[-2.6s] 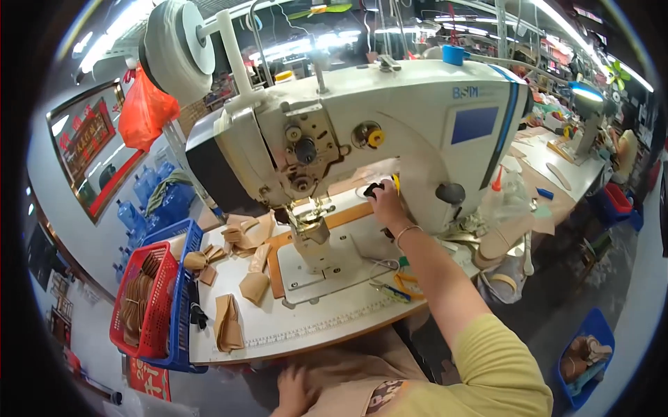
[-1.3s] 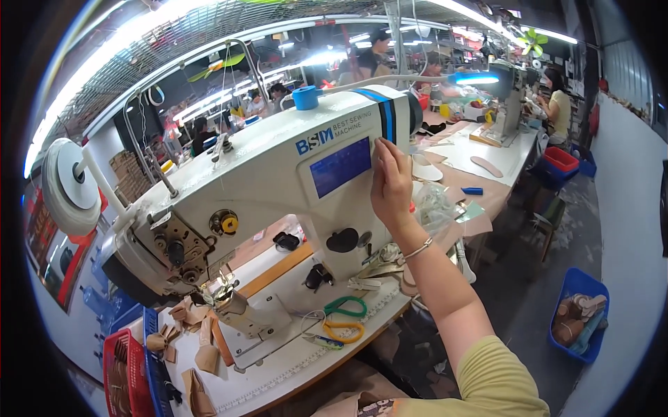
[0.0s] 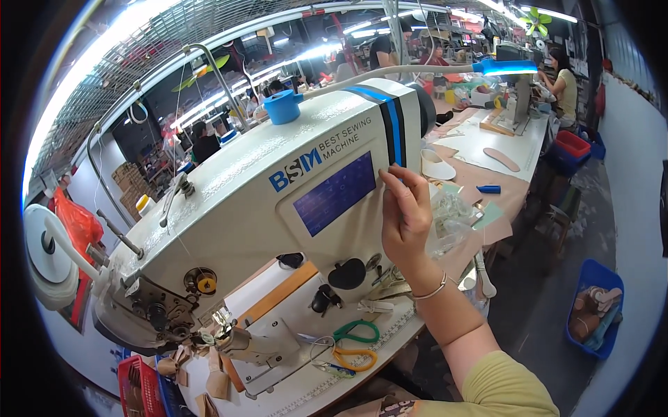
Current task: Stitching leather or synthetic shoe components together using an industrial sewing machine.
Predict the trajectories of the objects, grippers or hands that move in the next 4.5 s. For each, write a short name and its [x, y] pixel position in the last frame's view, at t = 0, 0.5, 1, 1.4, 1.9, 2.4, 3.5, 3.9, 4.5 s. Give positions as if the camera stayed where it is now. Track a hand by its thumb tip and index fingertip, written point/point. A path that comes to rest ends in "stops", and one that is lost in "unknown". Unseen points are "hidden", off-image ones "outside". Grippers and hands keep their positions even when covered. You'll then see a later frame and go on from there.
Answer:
stack of tan leather shoe pieces: [207, 406] [207, 406] [207, 406] [207, 406] [207, 406] [207, 406] [207, 406] [210, 408] [223, 413]
small thread snips: [335, 369] [335, 369] [335, 369] [335, 369] [335, 369] [328, 368] [319, 357] stops
left hand: [316, 393]/[306, 379] [316, 394]/[307, 380] [315, 395]/[307, 381] [313, 396]/[306, 383] [312, 396]/[306, 384] [316, 412]/[313, 400] [228, 377]/[211, 370] [224, 406]/[194, 396] outside/[208, 407]
right hand: [393, 194]/[385, 174] [385, 203]/[372, 183] [382, 210]/[367, 190] [354, 227]/[329, 211] [371, 238]/[375, 211] [346, 369]/[339, 359] [335, 360]/[326, 354] [299, 389]/[289, 385] [273, 414]/[264, 403]

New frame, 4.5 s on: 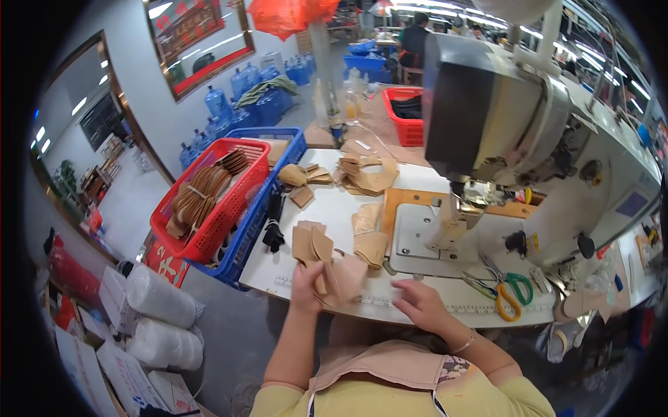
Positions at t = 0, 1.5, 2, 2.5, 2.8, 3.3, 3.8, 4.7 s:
stack of tan leather shoe pieces: [324, 261] [399, 275] [394, 276] [389, 273] [391, 273] [326, 252] [307, 232] [409, 285]
left hand: [325, 266]/[321, 246] [402, 284]/[407, 276] [405, 297]/[401, 275] [409, 302]/[403, 280] [409, 304]/[402, 277] [335, 255]/[334, 239] [311, 231]/[318, 221] [412, 288]/[418, 272]
right hand: [395, 302]/[394, 285] [402, 316]/[415, 273] [408, 302]/[410, 277] [400, 308]/[405, 279] [395, 306]/[396, 271] [370, 298]/[375, 260] [499, 293]/[502, 288] [424, 263]/[426, 264]

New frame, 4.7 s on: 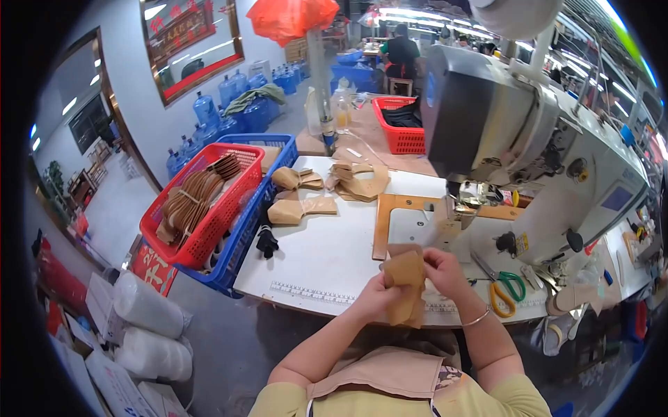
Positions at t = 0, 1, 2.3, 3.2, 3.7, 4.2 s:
stack of tan leather shoe pieces: [405, 287] [379, 309] [302, 258] stops
small black-handled screwdriver: hidden hidden hidden [460, 240] [457, 233] [518, 202]
left hand: [409, 289]/[414, 273] [375, 310]/[378, 299] [438, 303]/[447, 293] [473, 217]/[487, 207] [469, 215]/[491, 206] [478, 220]/[485, 209]
right hand: [419, 264]/[421, 266] [381, 316]/[368, 299] [559, 258]/[561, 258] [484, 234]/[467, 235] [479, 229]/[473, 219] [520, 203]/[519, 196]

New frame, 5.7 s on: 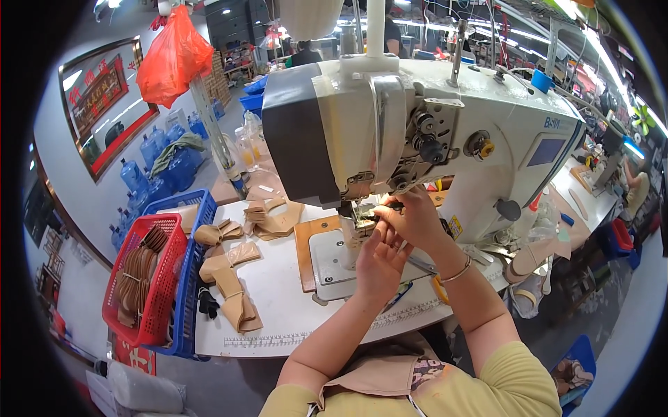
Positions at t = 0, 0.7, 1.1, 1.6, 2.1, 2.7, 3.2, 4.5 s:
small black-handled screwdriver: [395, 206] [396, 214] [401, 206] [442, 230] [433, 214] [422, 192] [425, 201] [409, 225]
left hand: [375, 229]/[394, 211] [376, 231]/[394, 209] [382, 227]/[397, 208] [404, 240]/[416, 238] [388, 233]/[394, 226] [410, 232]/[404, 208] [390, 231]/[391, 208] [383, 233]/[390, 213]
right hand: [387, 211]/[388, 201] [391, 212]/[386, 201] [391, 209]/[387, 200] [424, 229]/[420, 222] [413, 222]/[409, 221] [409, 201]/[418, 207] [414, 201]/[414, 195] [397, 217]/[392, 210]

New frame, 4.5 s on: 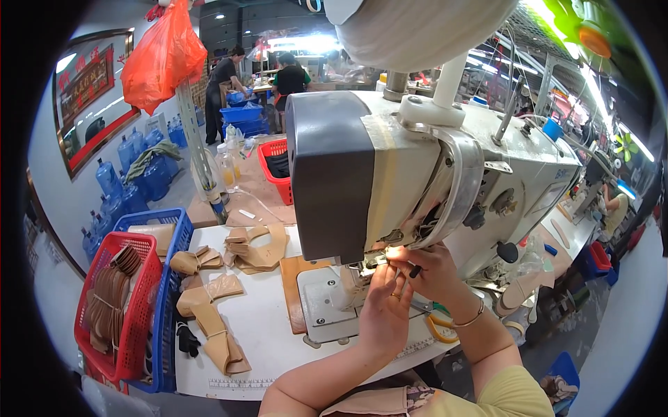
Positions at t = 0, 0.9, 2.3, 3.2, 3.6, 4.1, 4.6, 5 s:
small black-handled screwdriver: [412, 270] [403, 252] [405, 252] [409, 255] [407, 255] [409, 258] stops
right hand: [399, 261]/[395, 254] [384, 255]/[391, 252] [385, 255]/[390, 248] [386, 257]/[391, 248] [381, 256]/[389, 249] [382, 257]/[393, 247] stops

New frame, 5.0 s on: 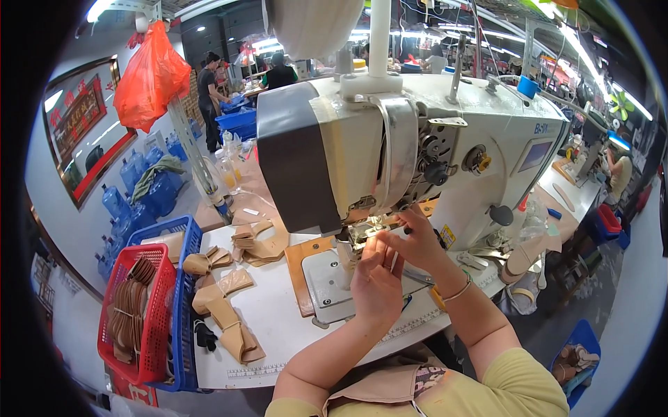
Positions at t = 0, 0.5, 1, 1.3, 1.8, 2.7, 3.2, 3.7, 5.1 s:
small black-handled screwdriver: [405, 230] [402, 231] [400, 230] [399, 232] [401, 233] [394, 232] [396, 215] hidden hidden
right hand: [379, 234]/[390, 224] [379, 233]/[384, 225] [378, 233]/[381, 224] [377, 232]/[382, 225] [378, 232]/[382, 223] [376, 232]/[380, 226] [376, 221]/[380, 211] [380, 197]/[374, 182] [386, 197]/[382, 186]

